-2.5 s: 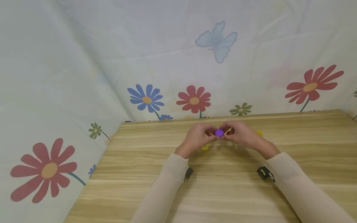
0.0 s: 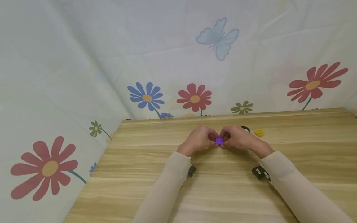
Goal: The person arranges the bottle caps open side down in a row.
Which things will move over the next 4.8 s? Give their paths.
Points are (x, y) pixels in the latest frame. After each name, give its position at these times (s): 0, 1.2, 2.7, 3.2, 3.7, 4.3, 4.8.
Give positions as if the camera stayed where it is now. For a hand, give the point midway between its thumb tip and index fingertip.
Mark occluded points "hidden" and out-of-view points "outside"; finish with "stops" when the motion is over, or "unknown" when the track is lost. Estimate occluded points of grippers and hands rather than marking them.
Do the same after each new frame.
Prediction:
left hand: (213, 141) (213, 141) (219, 130) (222, 128) (224, 132) (225, 132) (223, 126)
right hand: (216, 141) (216, 142) (222, 133) (225, 130) (227, 132) (226, 130) (225, 126)

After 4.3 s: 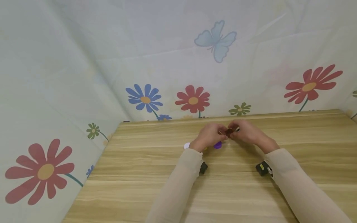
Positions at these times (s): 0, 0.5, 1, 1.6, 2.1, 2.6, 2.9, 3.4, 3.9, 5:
brown bottle cap: (229, 133) (227, 127) (226, 125) (227, 124) (228, 124) (228, 125) (228, 124) (229, 125) (230, 127) (230, 135)
left hand: (223, 133) (221, 128) (222, 126) (222, 124) (223, 124) (224, 125) (224, 125) (225, 126) (225, 128) (224, 137)
right hand: (225, 131) (224, 127) (224, 125) (225, 124) (225, 123) (225, 123) (224, 124) (225, 126) (226, 128) (227, 136)

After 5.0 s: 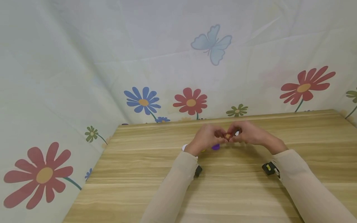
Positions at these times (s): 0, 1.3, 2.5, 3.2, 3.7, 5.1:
brown bottle cap: (228, 136) (227, 143) stops
left hand: (222, 138) (221, 144) (222, 133) (232, 130) (233, 131) (230, 130)
right hand: (224, 137) (223, 144) (226, 134) (232, 131) (235, 131) (234, 128)

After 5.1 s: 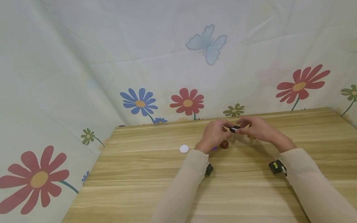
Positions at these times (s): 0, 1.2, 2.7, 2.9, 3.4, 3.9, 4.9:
left hand: (227, 129) (225, 126) (227, 124) (227, 124) (227, 124) (228, 126) (232, 135)
right hand: (231, 127) (232, 126) (230, 122) (230, 123) (229, 125) (230, 126) (234, 135)

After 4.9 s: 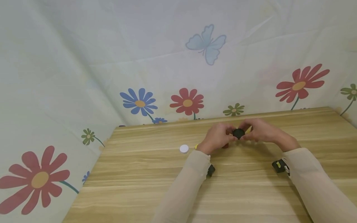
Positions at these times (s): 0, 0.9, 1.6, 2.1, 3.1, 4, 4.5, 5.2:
large black bottle cap: (238, 133) (238, 140) (238, 143) stops
left hand: (232, 134) (231, 141) (231, 142) (231, 139) (237, 129) (245, 131) (245, 135) (243, 130)
right hand: (234, 135) (235, 142) (234, 144) (233, 142) (243, 128) (247, 131) (246, 133) (245, 127)

